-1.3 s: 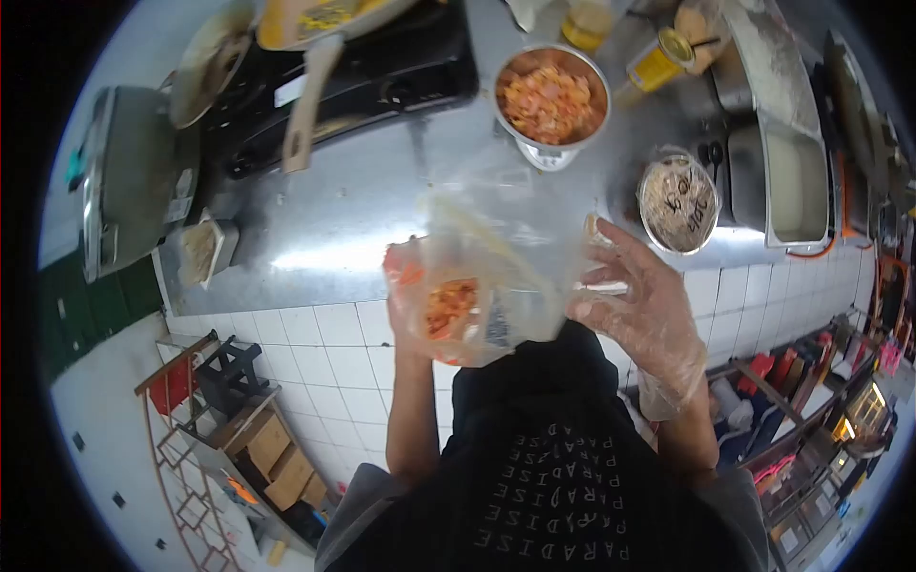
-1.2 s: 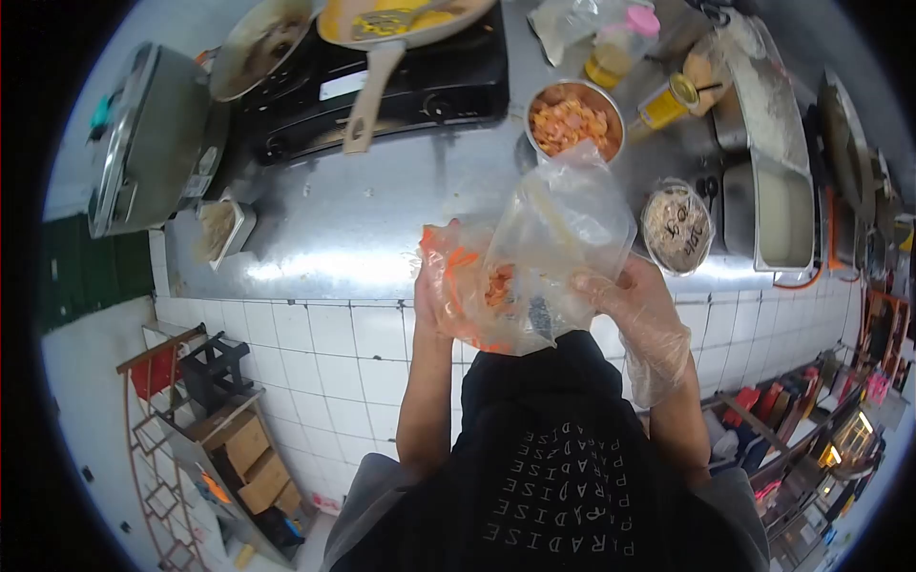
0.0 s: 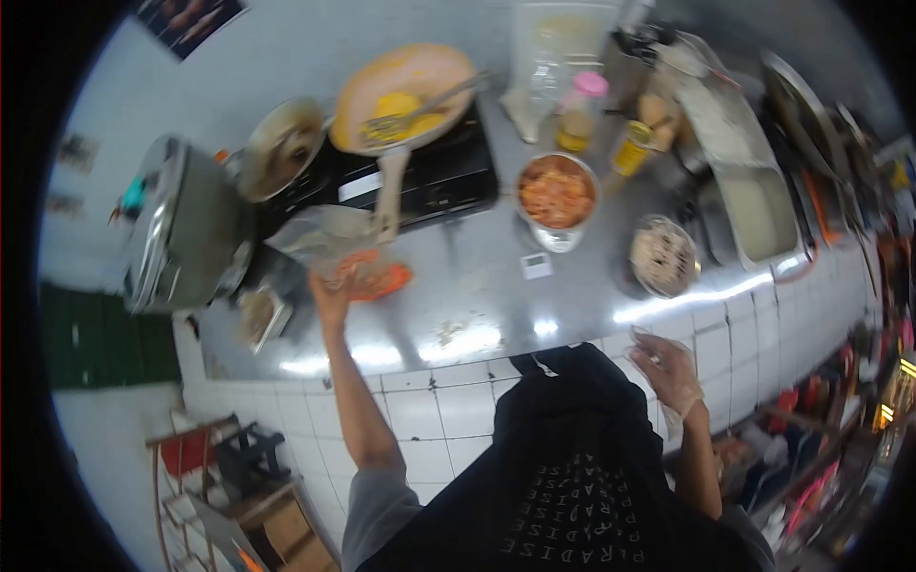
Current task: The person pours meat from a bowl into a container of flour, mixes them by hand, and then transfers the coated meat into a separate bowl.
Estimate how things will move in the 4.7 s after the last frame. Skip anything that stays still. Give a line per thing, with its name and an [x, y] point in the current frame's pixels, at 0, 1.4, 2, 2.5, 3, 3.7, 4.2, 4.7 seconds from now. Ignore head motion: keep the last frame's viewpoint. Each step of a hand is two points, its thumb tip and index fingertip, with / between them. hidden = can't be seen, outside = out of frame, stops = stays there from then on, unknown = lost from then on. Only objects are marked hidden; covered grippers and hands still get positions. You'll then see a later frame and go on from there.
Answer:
stainless steel mixing bowl: [555, 192] [739, 108] [763, 91] [706, 110] [498, 290] stops
raw meat pieces: [555, 196] [712, 109] [712, 142] stops
left hand: [347, 272]/[325, 262] [728, 113]/[722, 96] [747, 100]/[771, 89] [710, 140]/[687, 122] [510, 312]/[490, 318] [697, 170]/[663, 126] [699, 171]/[689, 162] [715, 169]/[711, 173]
right hand: [634, 355]/[640, 336] [816, 255]/[812, 244] [830, 259]/[826, 249] [807, 251]/[799, 240] [746, 246]/[734, 234] [695, 156]/[695, 127] [802, 232]/[778, 207] [781, 151]/[766, 134]

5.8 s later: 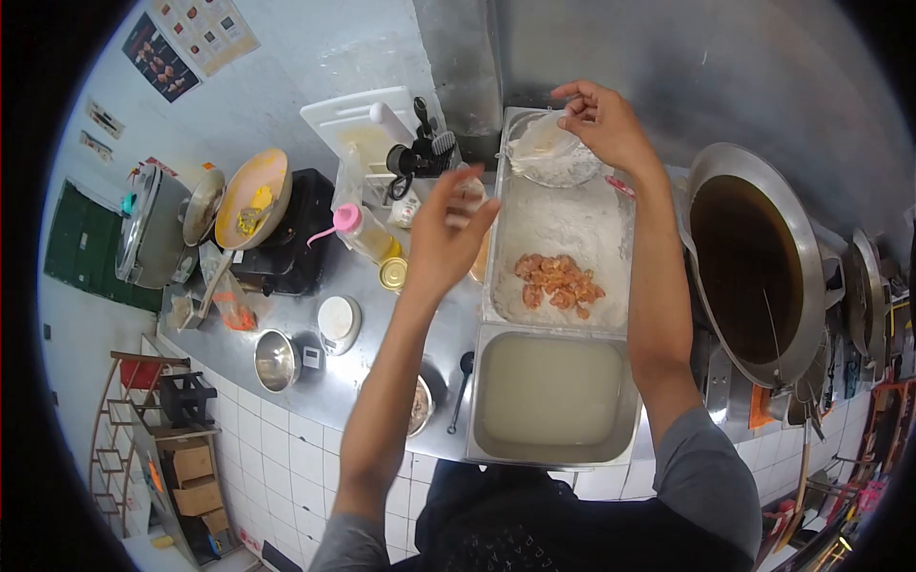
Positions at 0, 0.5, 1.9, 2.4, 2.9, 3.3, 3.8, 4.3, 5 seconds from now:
left hand: [495, 204]/[479, 182] [528, 237]/[525, 222] [577, 328]/[575, 316] [564, 357]/[557, 353] [510, 329]/[500, 288] [528, 339]/[521, 304] [559, 324]/[553, 304] [513, 292]/[512, 287] [453, 311]/[441, 308]
right hand: [562, 125]/[556, 101] [610, 231]/[598, 206] [598, 239]/[556, 240] [584, 238]/[536, 228] [578, 256]/[520, 235] [618, 289]/[559, 259] [638, 304]/[583, 275] [648, 313]/[593, 286] [629, 299]/[563, 276]

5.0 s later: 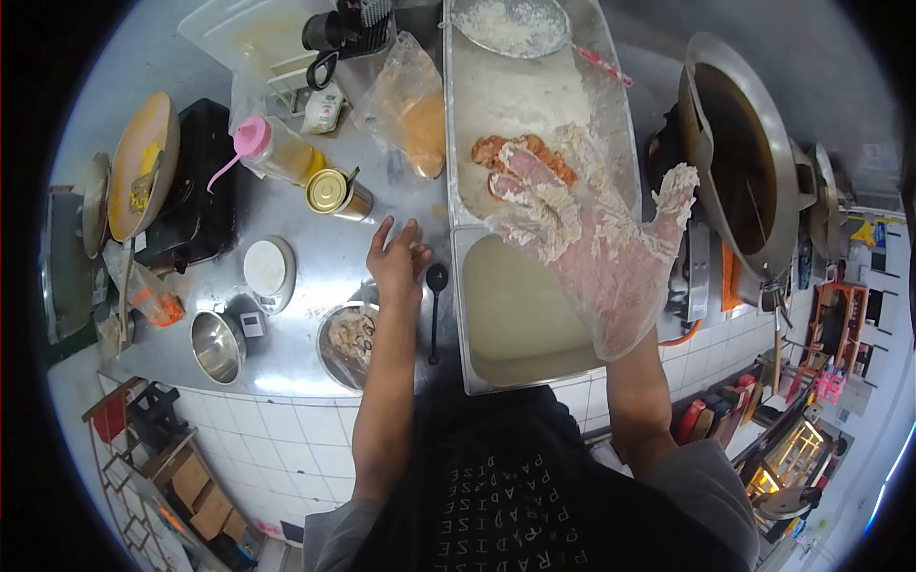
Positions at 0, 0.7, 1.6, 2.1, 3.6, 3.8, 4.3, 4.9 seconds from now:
raw meat pieces: [515, 157] [515, 157] [515, 157] [515, 157] [526, 163] [516, 160] [512, 164] [533, 162]
left hand: [413, 222]/[393, 221] [263, 434]/[254, 431] [304, 433]/[296, 432] [308, 428]/[300, 427] [397, 448]/[398, 450] [390, 447]/[390, 448] [400, 451]/[401, 453] [402, 455]/[403, 457]
right hand: [684, 196]/[592, 163] [556, 143]/[547, 125] [737, 204]/[667, 153] [733, 225]/[689, 181] [535, 175]/[531, 137] [523, 178]/[508, 130] [519, 166]/[503, 124] [535, 147]/[524, 109]

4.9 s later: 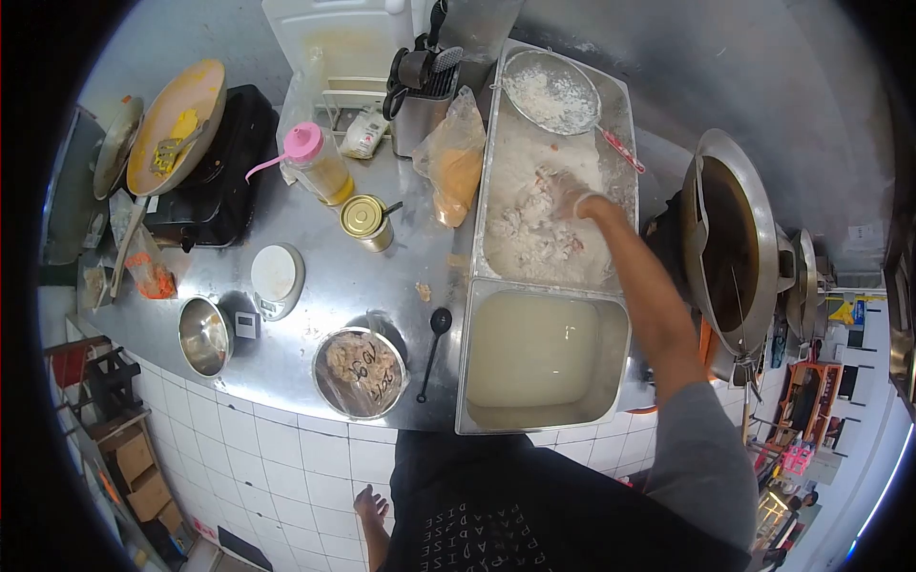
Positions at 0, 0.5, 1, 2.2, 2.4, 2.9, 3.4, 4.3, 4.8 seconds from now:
raw meat pieces: [544, 229] [528, 230] [543, 234] [539, 231] [543, 239] [528, 233] [518, 227] hidden hidden
left hand: [368, 485]/[368, 488] [370, 480]/[369, 482] [377, 499]/[377, 501] [379, 497]/[379, 500] [383, 495]/[383, 499] [379, 483]/[378, 486] [381, 486]/[380, 488] [336, 472]/[334, 476] [213, 360]/[209, 367]
right hand: [549, 216]/[545, 179] [514, 255]/[503, 206] [536, 172]/[550, 138] [543, 211]/[535, 187] [548, 181]/[536, 168] [521, 252]/[510, 216] [518, 246]/[504, 205] [556, 267]/[558, 215] [518, 247]/[526, 198]

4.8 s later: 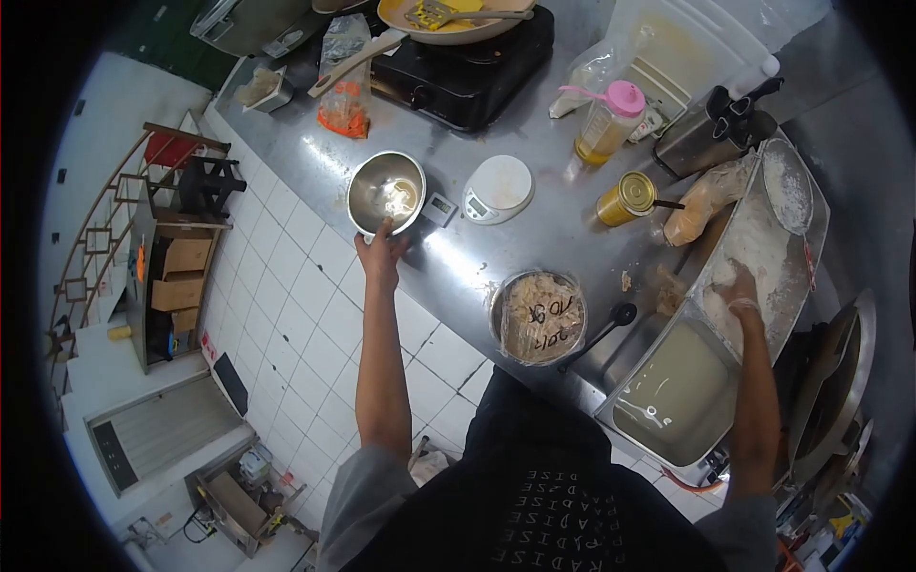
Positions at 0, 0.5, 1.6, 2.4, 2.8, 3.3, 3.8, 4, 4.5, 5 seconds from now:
stainless steel mixing bowl: [386, 194] [455, 224] [615, 294] [742, 319] [711, 305] [665, 290] [658, 293] [674, 293] [724, 309] [658, 302]
raw meat pieces: hidden hidden [740, 267] [768, 322] [710, 303] [666, 286] [659, 290] [673, 289] [721, 306] [663, 298]
left hand: [387, 221]/[369, 225] [430, 259]/[412, 223] [574, 318]/[545, 242] [709, 320]/[712, 264] [674, 316]/[672, 262] [626, 312]/[616, 260] [617, 314]/[605, 261] [630, 315]/[625, 260] [688, 316]/[688, 264] [620, 322]/[608, 270]
right hand: [711, 293]/[734, 258] [718, 296]/[727, 261] [731, 279]/[738, 255] [766, 343]/[769, 302] [786, 309]/[791, 279] [725, 315]/[739, 278] [749, 298]/[753, 270] [757, 300]/[765, 276] [747, 338]/[756, 292] [731, 278]/[748, 243]

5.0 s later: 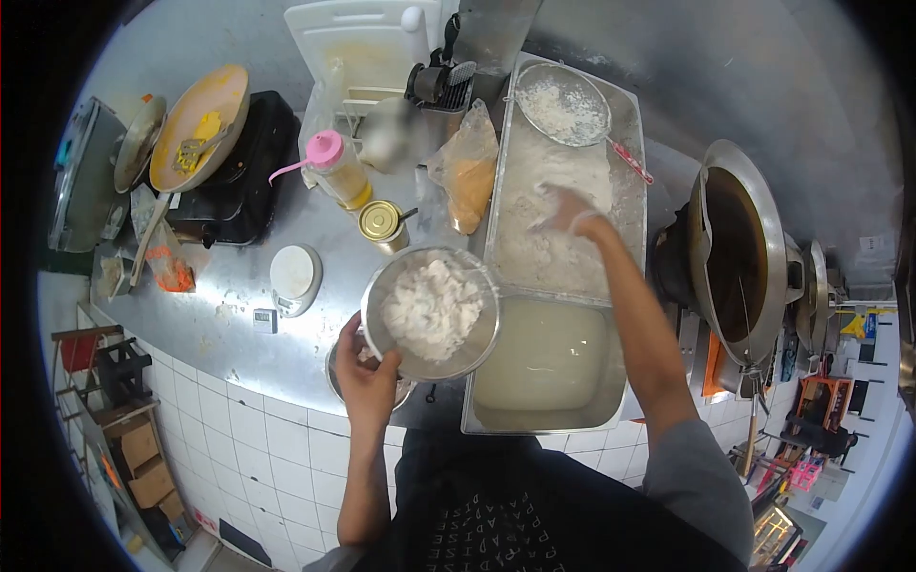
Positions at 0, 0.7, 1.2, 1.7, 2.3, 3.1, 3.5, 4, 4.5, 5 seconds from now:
stainless steel mixing bowl: [429, 313] [421, 309] [427, 310] [443, 305] [450, 305] [408, 331] [410, 331] [412, 332] [421, 325] [430, 324]
raw meat pieces: [431, 307] [422, 303] [428, 305] [443, 301] [448, 307] [411, 330] [415, 329] [415, 329] [425, 323] [433, 322]
left hand: [394, 354]/[362, 315] [387, 351]/[359, 316] [393, 350]/[365, 316] [404, 344]/[379, 305] [409, 347]/[383, 309] [378, 373]/[352, 340] [382, 373]/[355, 338] [384, 374]/[359, 338] [391, 366]/[367, 333] [396, 363]/[370, 331]
right hand: [535, 231]/[539, 186] [550, 260]/[556, 236] [560, 257]/[563, 234] [567, 269]/[565, 234] [505, 268]/[485, 232] [536, 251]/[538, 223] [527, 227]/[529, 205] [577, 209]/[582, 194] [567, 225]/[572, 200] [578, 241]/[578, 213]

